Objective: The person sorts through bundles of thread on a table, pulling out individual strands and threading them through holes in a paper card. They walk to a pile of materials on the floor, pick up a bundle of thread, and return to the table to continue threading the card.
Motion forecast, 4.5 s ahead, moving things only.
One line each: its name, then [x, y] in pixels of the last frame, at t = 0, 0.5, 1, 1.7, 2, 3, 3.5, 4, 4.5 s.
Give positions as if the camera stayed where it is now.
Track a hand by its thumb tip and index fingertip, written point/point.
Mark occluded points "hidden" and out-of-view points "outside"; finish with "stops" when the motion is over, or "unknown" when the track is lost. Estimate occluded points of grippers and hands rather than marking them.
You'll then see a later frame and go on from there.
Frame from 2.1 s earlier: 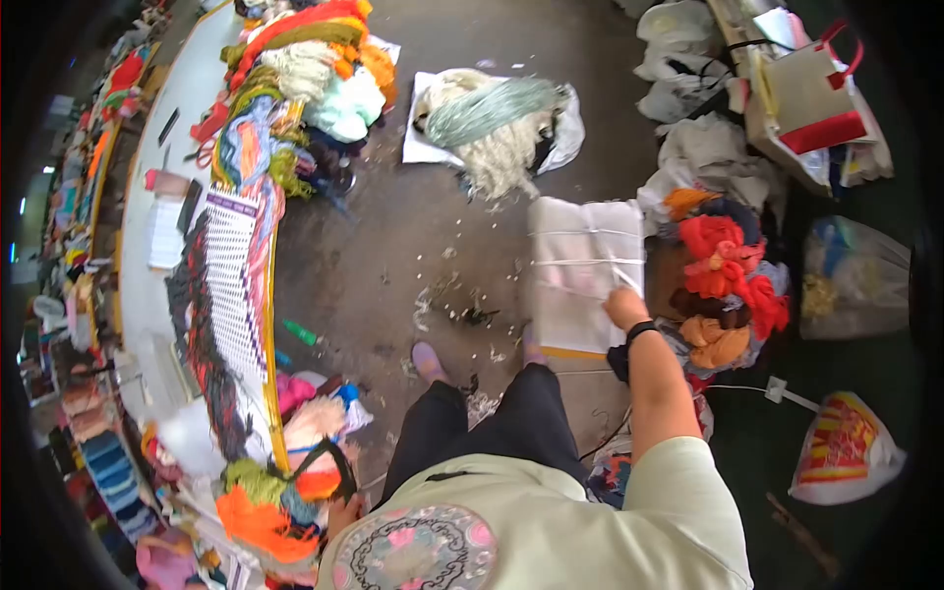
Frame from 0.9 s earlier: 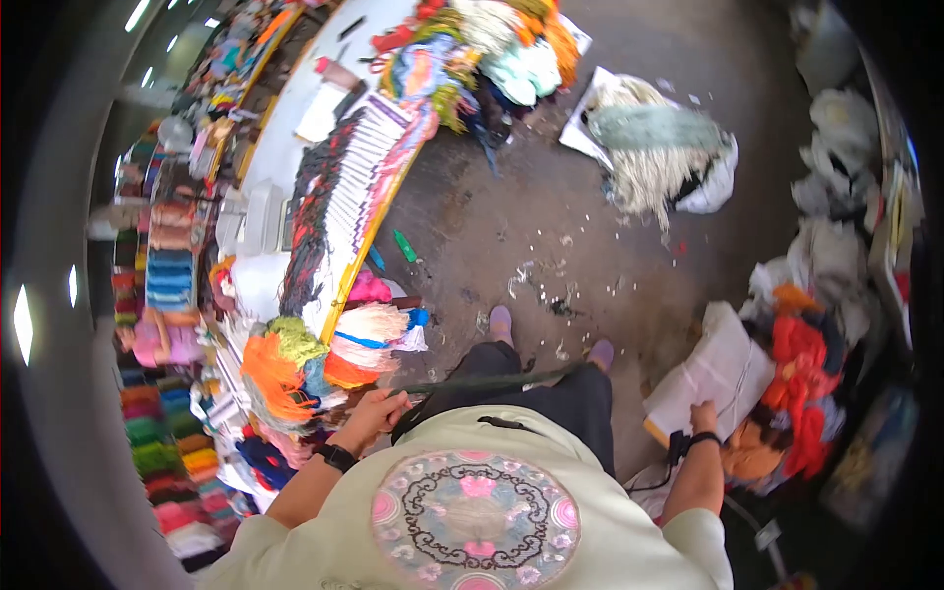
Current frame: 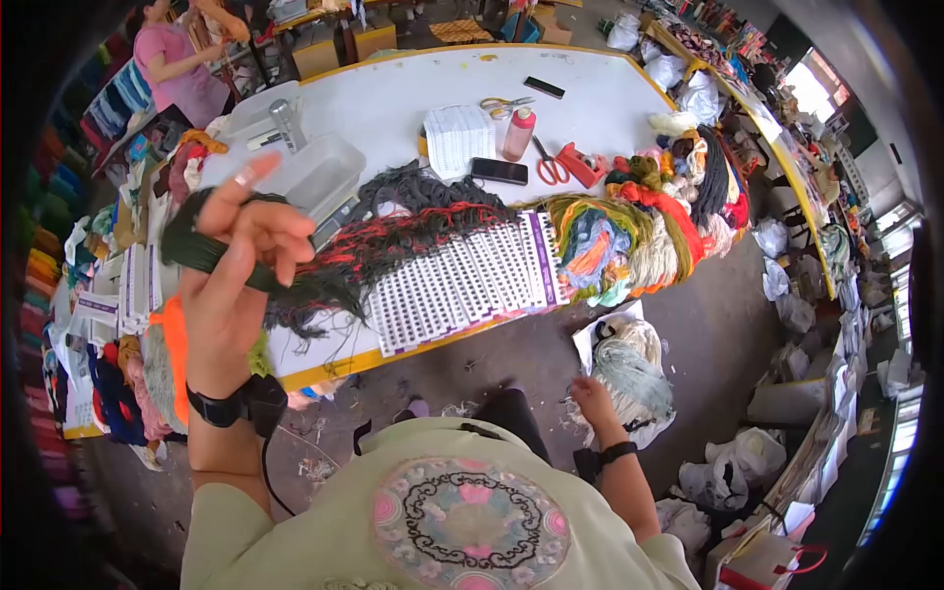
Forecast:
dark green thread bundle: [221, 254] [438, 217] [414, 209] [405, 201] [403, 207] [419, 228] [421, 215] [404, 205] [369, 204]
left hand: [221, 216]/[261, 161] [455, 220]/[471, 237] [429, 192]/[446, 199] [408, 172]/[446, 172] [390, 180]/[415, 178] [483, 227]/[486, 231] [468, 214]/[471, 214] [432, 201]/[431, 210] [394, 205]/[397, 209]
right hand: [574, 387]/[576, 382] [531, 243]/[529, 243] [516, 216]/[511, 198] [441, 202]/[443, 203] [498, 169]/[491, 170] [492, 225]/[495, 222] [494, 225]/[494, 224] [493, 233]/[491, 228] [483, 228]/[477, 225]

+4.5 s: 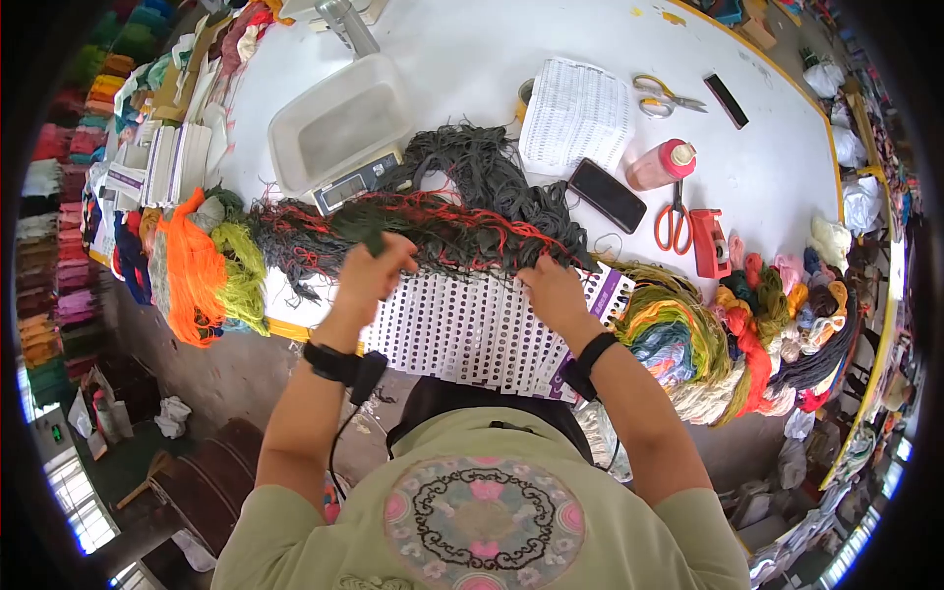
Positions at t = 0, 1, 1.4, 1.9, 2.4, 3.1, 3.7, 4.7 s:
dark green thread bundle: [369, 230] [436, 267] [437, 267] [381, 283] [208, 316] [416, 302] [464, 295] [414, 364]
left hand: [403, 246]/[409, 246] [520, 291]/[515, 293] [514, 289]/[515, 298] [353, 289]/[358, 285] [113, 345]/[113, 325] [474, 310]/[495, 314] [489, 273]/[543, 287] [422, 336]/[437, 355]
right hand: [533, 288]/[528, 279] [535, 290]/[535, 283] [538, 289]/[538, 284] [535, 288]/[535, 284] [537, 278]/[532, 252] [594, 301]/[592, 295] [594, 302]/[594, 297] [581, 467]/[581, 470]

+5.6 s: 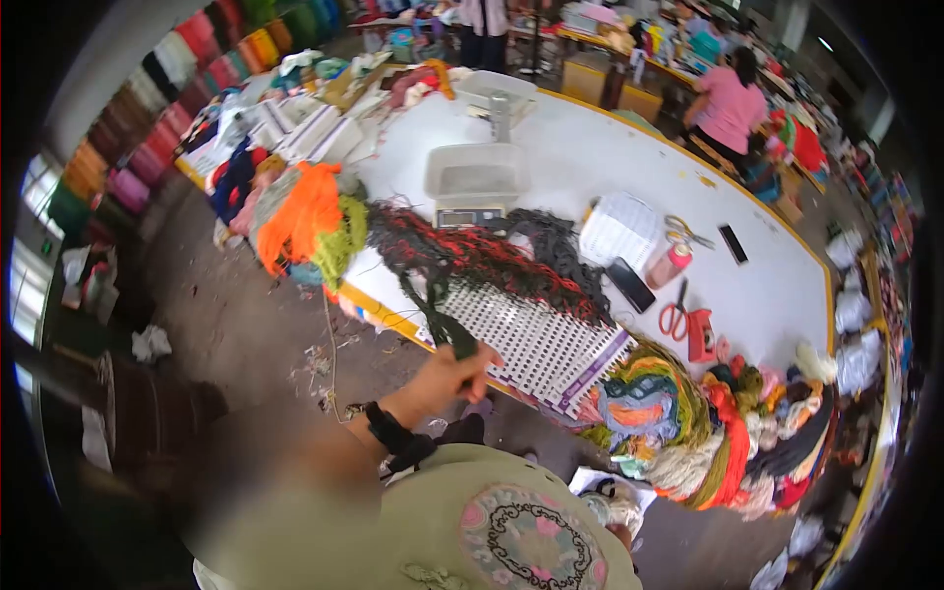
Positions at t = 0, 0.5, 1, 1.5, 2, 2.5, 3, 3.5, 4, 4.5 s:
dark green thread bundle: [447, 327] [428, 359] [413, 553] outside outside outside outside outside outside outside
left hand: [484, 351]/[492, 363] [462, 399]/[462, 409] [453, 479]/[445, 480] outside outside outside outside outside outside outside
right hand: [606, 526]/[606, 530] [577, 520]/[570, 525] [393, 582]/[395, 581] [278, 548]/[276, 545] outside [298, 556]/[301, 555] [324, 589]/[325, 587] outside outside outside

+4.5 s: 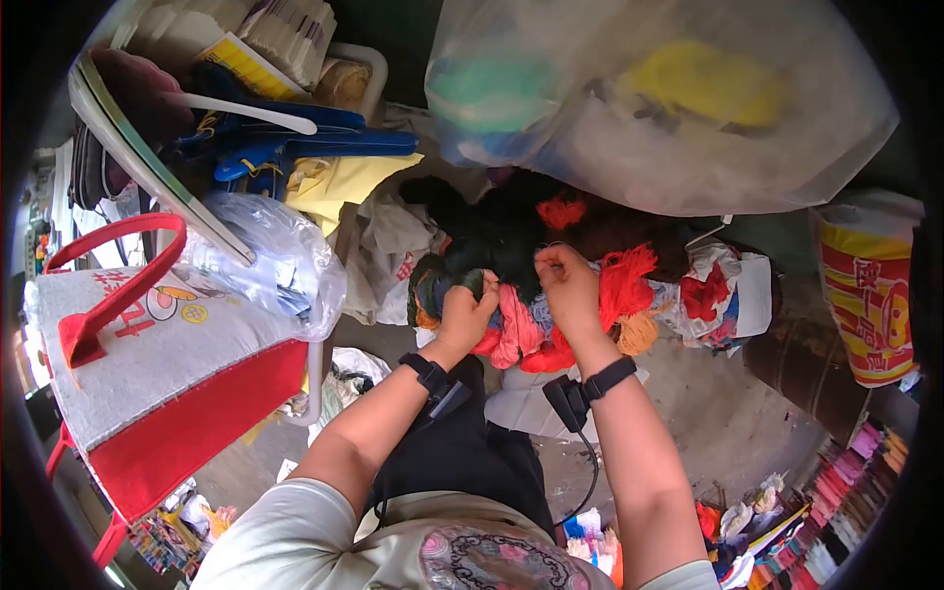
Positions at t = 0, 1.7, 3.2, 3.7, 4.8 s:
dark green thread bundle: [475, 271] [499, 232] outside outside outside
left hand: [494, 284]/[493, 280] [492, 236]/[489, 255] outside outside outside
right hand: [540, 267]/[541, 257] outside outside outside outside

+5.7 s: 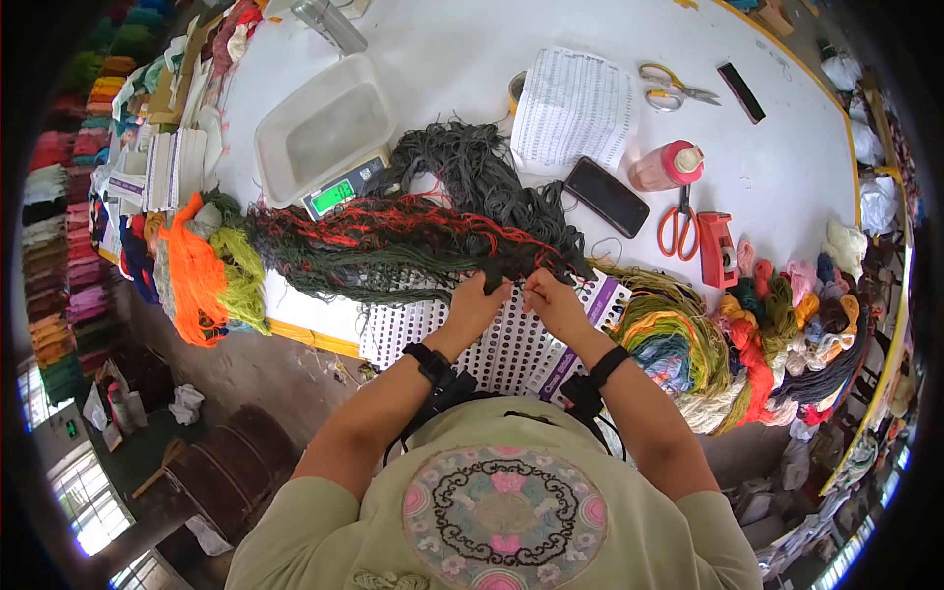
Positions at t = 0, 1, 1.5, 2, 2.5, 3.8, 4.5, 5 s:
dark green thread bundle: [435, 271] [431, 279] [435, 277] [432, 282] [404, 298] [434, 272] [433, 278] [379, 284]
left hand: [506, 284]/[502, 282] [506, 293]/[502, 299] [511, 294]/[507, 301] [506, 298]/[516, 296] [407, 258]/[405, 275] [417, 245]/[488, 240] [429, 256]/[502, 253] [350, 236]/[370, 217]
right hand: [527, 295]/[532, 292] [528, 296]/[534, 294] [527, 296]/[534, 293] [525, 297]/[529, 286] [521, 309]/[530, 292] [511, 294]/[512, 286] [506, 284]/[506, 266] [656, 270]/[656, 265]

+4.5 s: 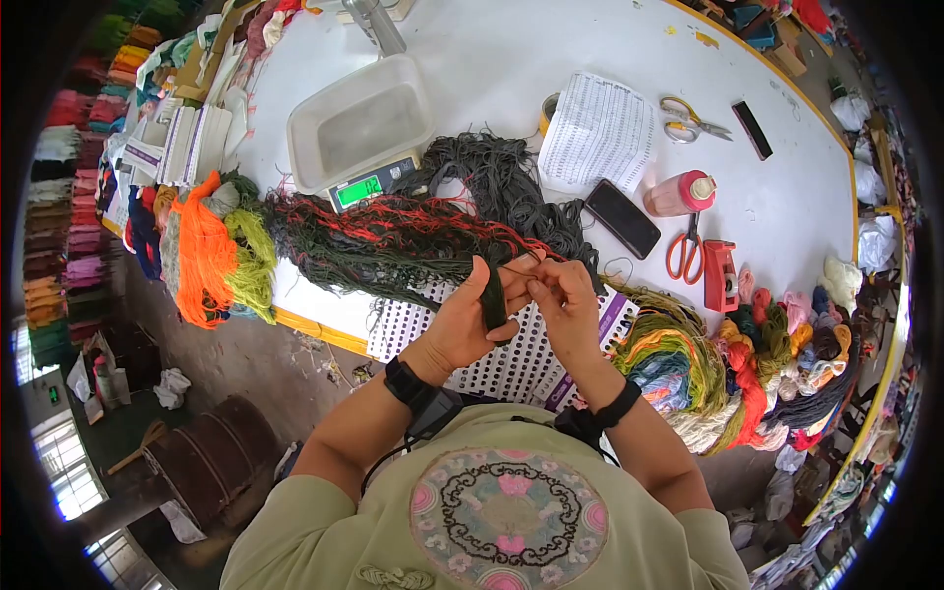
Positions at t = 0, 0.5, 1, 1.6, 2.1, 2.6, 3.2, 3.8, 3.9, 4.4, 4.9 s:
dark green thread bundle: [469, 273] [407, 277] [416, 277] [454, 282] [458, 278] [456, 280] [417, 270] [427, 271] [408, 261] [372, 265] [314, 263]
left hand: [471, 250]/[535, 256] [385, 226]/[403, 212] [478, 287]/[481, 289] [528, 301]/[522, 310] [527, 296]/[524, 304] [529, 303]/[537, 303] [449, 257]/[456, 282] [451, 267]/[471, 273] [425, 254]/[450, 250] [310, 220]/[329, 215] [246, 226]/[251, 212]
right hand: [535, 287]/[538, 269] [673, 282]/[673, 277] [651, 309]/[648, 303] [539, 302]/[543, 297] [537, 301]/[545, 293] [536, 306]/[543, 295] [535, 315]/[545, 302] [536, 311]/[547, 299] stops

